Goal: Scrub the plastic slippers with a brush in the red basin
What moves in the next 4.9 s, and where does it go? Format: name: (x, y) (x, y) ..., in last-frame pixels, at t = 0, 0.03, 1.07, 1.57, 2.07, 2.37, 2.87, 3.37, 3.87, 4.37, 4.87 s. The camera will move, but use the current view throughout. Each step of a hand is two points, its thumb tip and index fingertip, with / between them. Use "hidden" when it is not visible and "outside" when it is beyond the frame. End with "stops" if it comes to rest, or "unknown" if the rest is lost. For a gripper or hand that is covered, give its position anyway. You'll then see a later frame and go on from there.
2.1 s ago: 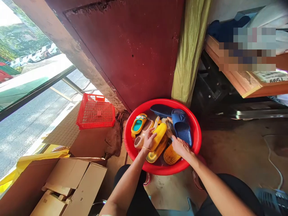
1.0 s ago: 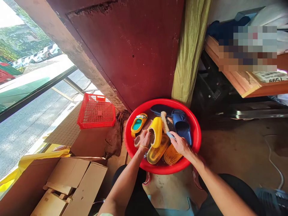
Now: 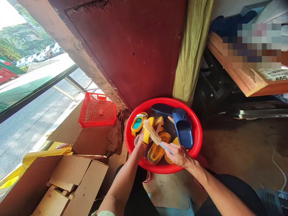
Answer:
scrub brush with light blue handle: (157, 139) (157, 139) (161, 137) (161, 136) (159, 135) (167, 126) (171, 128) (167, 128) (165, 130) (166, 128) (157, 136)
small yellow slipper with cartoon decoration: (148, 130) (148, 130) (151, 132) (152, 132) (155, 134) (157, 135) (157, 136) (157, 138) (159, 135) (159, 134) (156, 129)
right hand: (167, 151)/(161, 143) (167, 152)/(161, 144) (169, 150)/(164, 142) (170, 149)/(165, 141) (168, 150)/(163, 141) (171, 138)/(168, 131) (176, 139)/(173, 133) (173, 141)/(170, 135) (171, 144)/(167, 135) (172, 140)/(168, 133) (168, 146)/(163, 139)

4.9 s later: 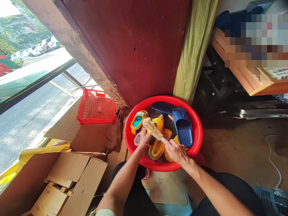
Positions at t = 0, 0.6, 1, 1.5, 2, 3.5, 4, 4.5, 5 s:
scrub brush with light blue handle: (157, 134) (165, 125) (158, 129) (163, 128) (156, 134) (168, 124) (157, 128) (155, 129) (166, 123)
small yellow slipper with cartoon decoration: (156, 127) (153, 131) (155, 125) (161, 129) (163, 129) (161, 130) (163, 128) (163, 127) (160, 126)
left hand: (153, 133)/(151, 129) (152, 132)/(151, 131) (153, 130)/(151, 127) (161, 140)/(156, 129) (159, 136)/(157, 133) (157, 139)/(155, 132) (157, 134)/(156, 131) (156, 133)/(154, 130) (158, 135)/(156, 132)
right hand: (167, 145)/(163, 137) (170, 140)/(167, 133) (168, 143)/(163, 135) (170, 141)/(167, 134) (167, 145)/(163, 137) (174, 135)/(173, 128) (168, 141)/(164, 133) (169, 141)/(164, 133) (172, 137)/(170, 128)

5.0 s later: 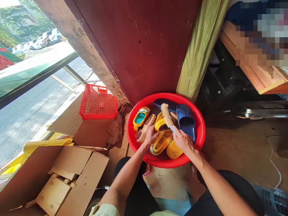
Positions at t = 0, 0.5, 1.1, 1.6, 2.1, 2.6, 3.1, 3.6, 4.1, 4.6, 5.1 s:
scrub brush with light blue handle: (169, 120) (161, 125) (160, 126) (166, 121) (162, 122) (163, 122) (159, 126) (159, 127) (164, 122) (165, 126) (158, 127)
small yellow slipper with cartoon decoration: (162, 124) (164, 122) (165, 122) (163, 122) (160, 122) (161, 123) (164, 124) (165, 124) (156, 122) (157, 127) (160, 128)
left hand: (160, 133)/(158, 129) (161, 130)/(158, 129) (161, 129)/(159, 127) (160, 129)/(158, 126) (157, 127)/(155, 123) (160, 129)/(157, 124) (162, 130)/(160, 127) (162, 131)/(160, 127) (157, 124)/(155, 120) (157, 125)/(154, 121) (164, 129)/(163, 124)
right hand: (174, 135)/(172, 126) (169, 140)/(166, 131) (171, 140)/(165, 132) (174, 136)/(170, 127) (171, 138)/(168, 129) (171, 138)/(168, 129) (169, 140)/(165, 132) (170, 140)/(166, 131) (173, 138)/(170, 128) (172, 140)/(169, 131) (169, 140)/(165, 132)

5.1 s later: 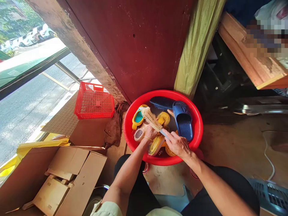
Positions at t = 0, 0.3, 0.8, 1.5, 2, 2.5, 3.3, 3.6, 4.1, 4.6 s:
scrub brush with light blue handle: (156, 125) (160, 122) (158, 127) (161, 125) (160, 124) (160, 127) (163, 120) (161, 123) stops
small yellow slipper with cartoon decoration: (158, 125) (158, 123) (160, 120) (157, 122) (156, 122) (157, 122) (159, 122) (157, 122) (156, 122) hidden
left hand: (162, 127)/(161, 122) (161, 128)/(157, 119) (159, 129)/(157, 125) (159, 133)/(155, 123) (157, 132)/(154, 123) unknown
right hand: (167, 138)/(163, 129) (170, 137)/(166, 128) (168, 140)/(163, 131) (170, 137)/(166, 129) (168, 138)/(164, 130) (168, 140)/(164, 131) (171, 134)/(168, 126) (170, 136)/(167, 128) (170, 137)/(167, 129) (171, 138)/(167, 131)

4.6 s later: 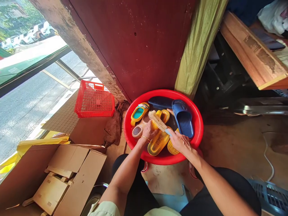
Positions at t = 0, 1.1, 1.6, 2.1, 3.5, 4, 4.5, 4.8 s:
scrub brush with light blue handle: (161, 124) (169, 122) (159, 124) (160, 127) (156, 130) (158, 130) (160, 133) (160, 129)
small yellow slipper with cartoon decoration: hidden (158, 119) (150, 124) (148, 122) (146, 123) (148, 122) (150, 122) (151, 122)
right hand: (172, 137)/(168, 130) (174, 134)/(171, 128) (167, 139)/(164, 129) (168, 141)/(164, 133) (167, 144)/(162, 135) (171, 142)/(165, 135) (171, 143)/(165, 139) (168, 138)/(163, 135)

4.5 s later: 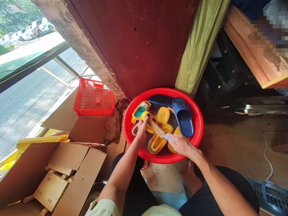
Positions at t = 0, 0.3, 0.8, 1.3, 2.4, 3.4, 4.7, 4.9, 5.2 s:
scrub brush with light blue handle: (160, 131) (160, 128) (166, 138) (161, 130) (163, 128) (173, 122) (168, 130) stops
small yellow slipper with cartoon decoration: (150, 121) (151, 121) (161, 126) (150, 119) (151, 118) (158, 118) (159, 123) stops
right hand: (171, 141)/(165, 138) (167, 137)/(163, 134) (170, 141)/(166, 142) (169, 138)/(165, 135) (171, 136)/(166, 133) (182, 131)/(179, 125) (172, 135)/(171, 133) stops

